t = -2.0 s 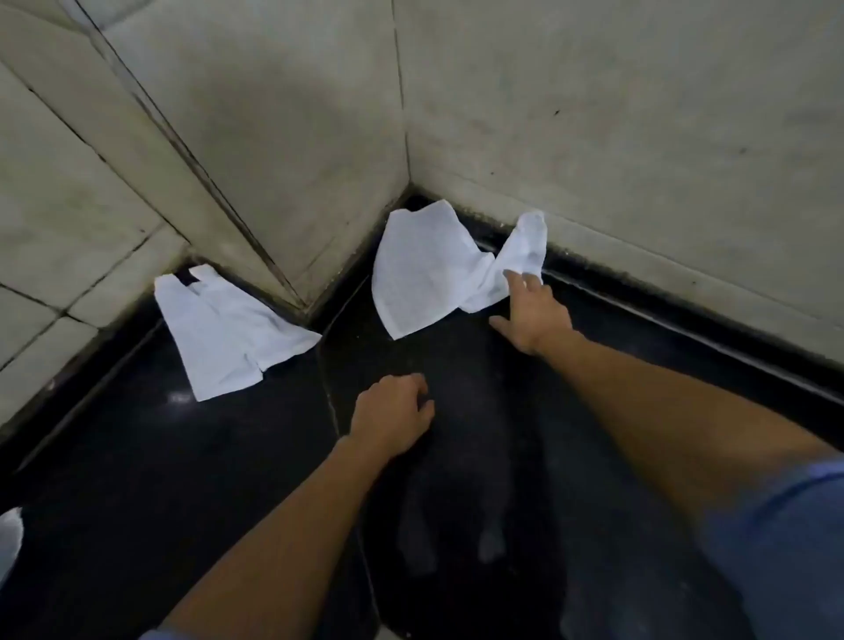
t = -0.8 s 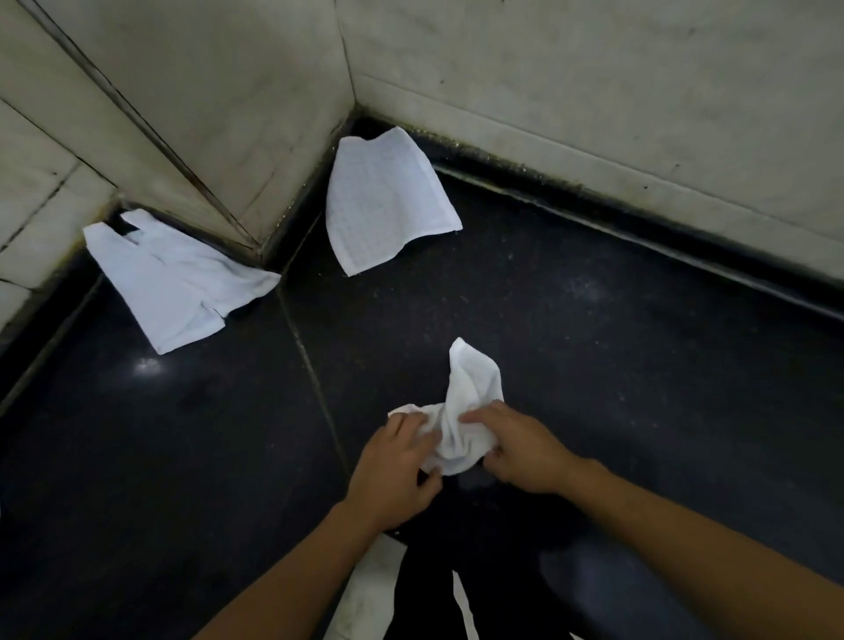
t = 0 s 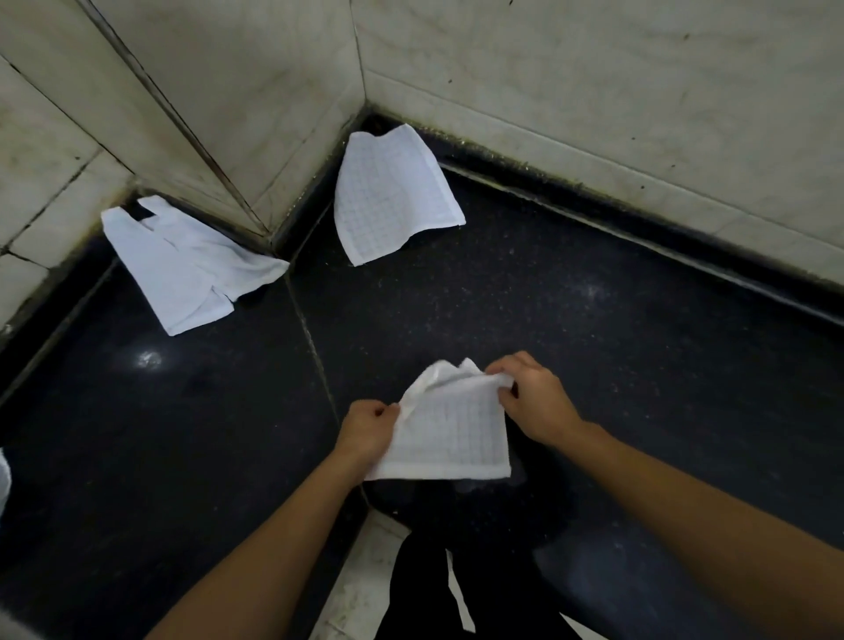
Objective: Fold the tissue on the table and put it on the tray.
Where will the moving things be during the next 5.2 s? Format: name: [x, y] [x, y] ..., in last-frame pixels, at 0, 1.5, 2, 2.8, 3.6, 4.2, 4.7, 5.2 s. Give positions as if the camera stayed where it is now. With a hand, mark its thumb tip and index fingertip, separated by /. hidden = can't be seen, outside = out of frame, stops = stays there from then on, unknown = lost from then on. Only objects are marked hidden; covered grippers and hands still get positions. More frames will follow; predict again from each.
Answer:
white checked tissue: [446, 425] [457, 430] [456, 401] [454, 402] [423, 401] [409, 402] [417, 402] [441, 399]
left hand: [396, 403]/[390, 427] [400, 499]/[410, 498] [389, 372]/[387, 371] [384, 436]/[382, 431] [358, 412]/[352, 392] [387, 423]/[387, 387] [386, 422]/[376, 385] [338, 370]/[341, 350]
right hand: [499, 390]/[488, 374] [538, 493]/[529, 492] [516, 368]/[521, 361] [528, 414]/[535, 413] [440, 385]/[452, 381] [437, 396]/[427, 371] [417, 386]/[420, 356] [443, 388]/[445, 372]

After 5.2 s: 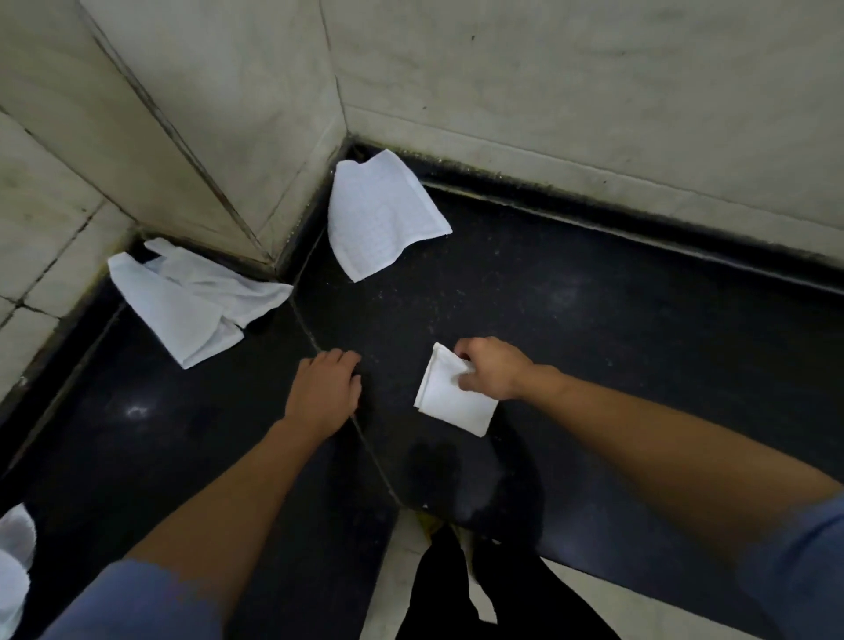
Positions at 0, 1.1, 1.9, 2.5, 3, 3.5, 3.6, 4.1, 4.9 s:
white checked tissue: [456, 392] outside outside hidden outside outside outside outside hidden
left hand: [356, 376]/[356, 358] outside outside outside outside outside outside outside outside
right hand: [457, 381]/[456, 367] outside unknown

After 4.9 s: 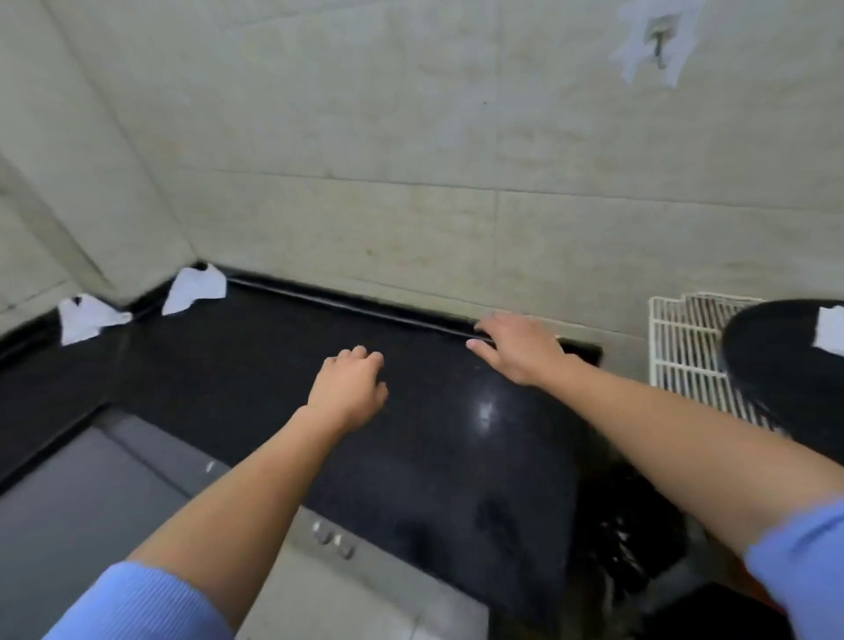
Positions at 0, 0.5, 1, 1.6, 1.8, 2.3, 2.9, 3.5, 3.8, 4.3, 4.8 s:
white checked tissue: [194, 288] [194, 288] [194, 288] [194, 288] [194, 288] [193, 293] [190, 323] [142, 378] [157, 387] [158, 372] [161, 375]
left hand: [382, 381]/[378, 366] [72, 458]/[71, 439] outside outside [24, 332]/[30, 327] [89, 321]/[92, 321] [97, 336]/[103, 336] [96, 374]/[107, 369] [105, 371]/[120, 362] [97, 387]/[109, 377] [100, 399]/[109, 388]
right hand: [468, 340]/[479, 330] [180, 381]/[199, 367] [88, 355]/[104, 345] [74, 335]/[90, 326] [101, 315]/[117, 306] [158, 298]/[174, 285] [162, 309]/[174, 309] [109, 361]/[123, 362] [148, 349]/[158, 346] [145, 364]/[152, 360] [154, 385]/[156, 382]

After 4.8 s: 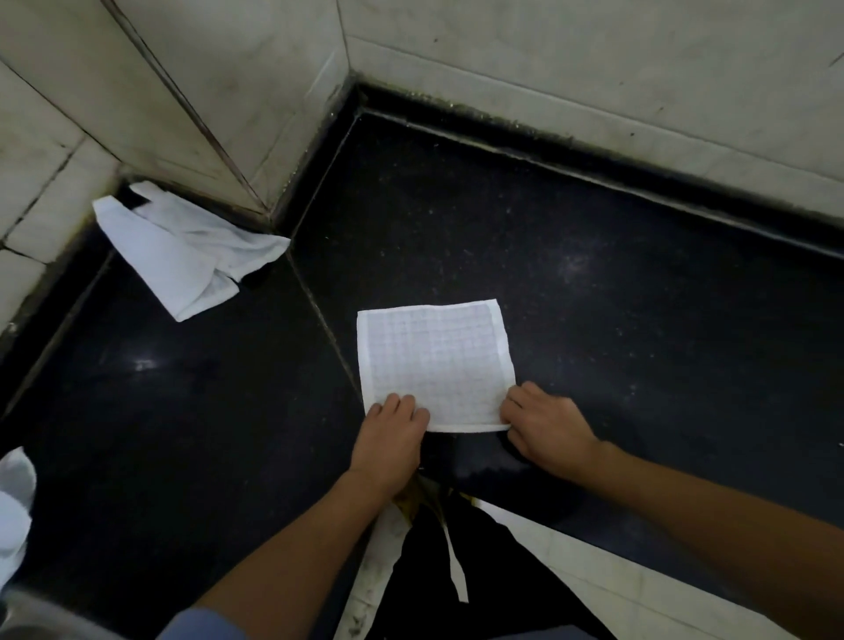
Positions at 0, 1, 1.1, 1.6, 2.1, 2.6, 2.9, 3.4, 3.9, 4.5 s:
white checked tissue: [435, 367] [435, 359] [435, 358] [434, 358] [441, 354] [400, 362] [396, 365] [401, 366] [406, 364] [499, 367]
left hand: [403, 459]/[412, 438] [369, 335]/[359, 341] [365, 335]/[354, 333] [375, 398]/[372, 399] [380, 394]/[383, 354] [317, 413]/[316, 386] [341, 388]/[337, 358] [377, 394]/[366, 341] [307, 434]/[289, 396] [371, 394]/[365, 381]
right hand: [518, 438]/[521, 432] [491, 304]/[493, 299] [490, 310]/[492, 298] [507, 363]/[510, 364] [490, 336]/[497, 337] [364, 368]/[371, 351] [384, 354]/[386, 335] [408, 382]/[418, 332] [386, 352]/[391, 335] [495, 374]/[504, 363]

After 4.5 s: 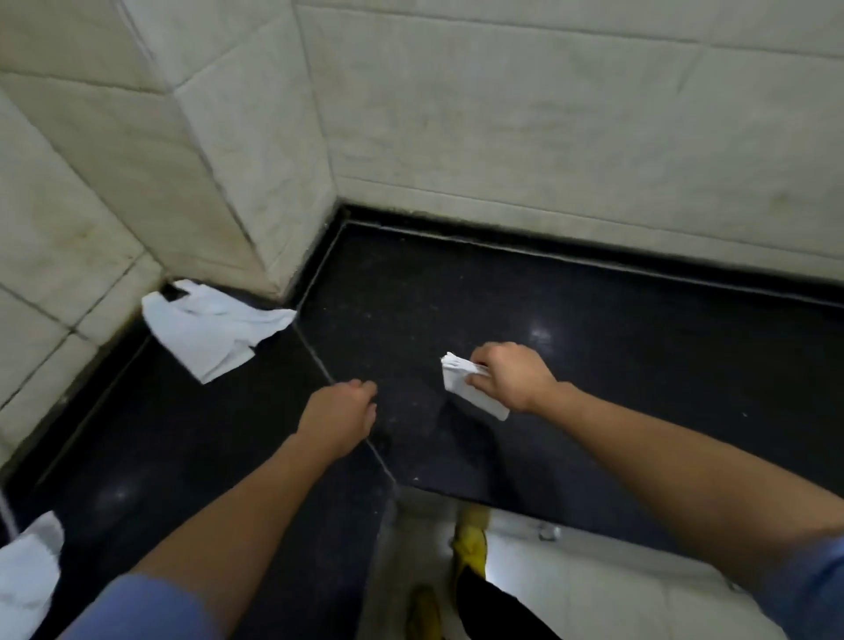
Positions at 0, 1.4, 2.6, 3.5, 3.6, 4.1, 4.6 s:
white checked tissue: [473, 385] outside outside outside outside outside outside
left hand: [375, 402]/[370, 396] outside outside outside outside outside outside
right hand: [466, 374]/[473, 369] outside outside outside outside outside outside

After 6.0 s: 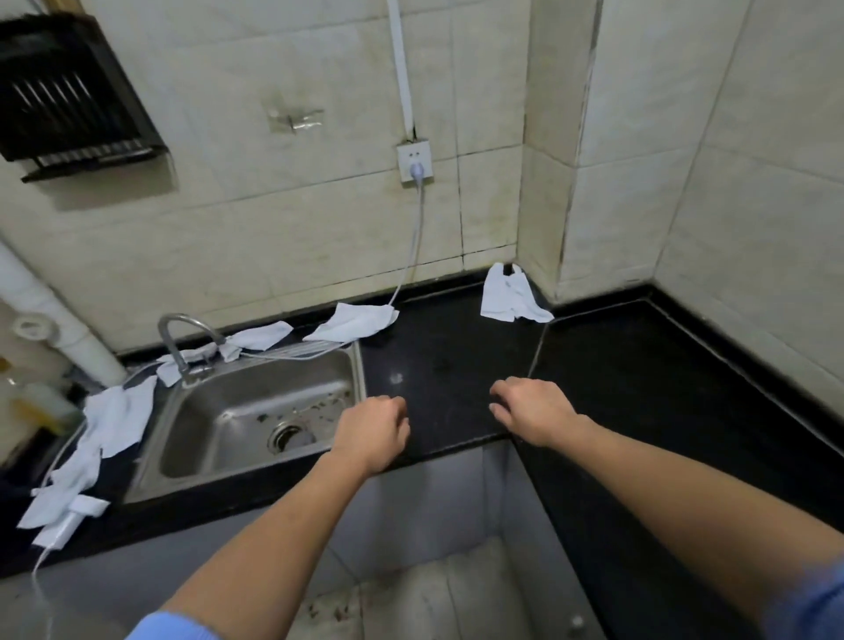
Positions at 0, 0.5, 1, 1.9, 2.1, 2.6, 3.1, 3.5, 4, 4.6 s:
white checked tissue: [498, 296] [498, 296] [506, 303] [447, 393] [446, 395] [458, 425] [475, 414] [467, 398] [456, 407] [458, 411]
left hand: [407, 415]/[403, 415] [397, 331]/[395, 332] [418, 328]/[417, 332] [398, 353]/[398, 358] [404, 363]/[405, 366] [415, 361]/[420, 358] [407, 356]/[411, 352] [438, 397]/[443, 391] [397, 403]/[402, 396] [410, 425]/[421, 413]
right hand: [490, 402]/[493, 392] [458, 334]/[465, 328] [482, 308]/[489, 298] [436, 390]/[436, 391] [427, 393]/[432, 392] [463, 355]/[468, 350] [490, 349]/[492, 349] [481, 391]/[481, 389] [488, 405]/[484, 396] [499, 428]/[495, 420]

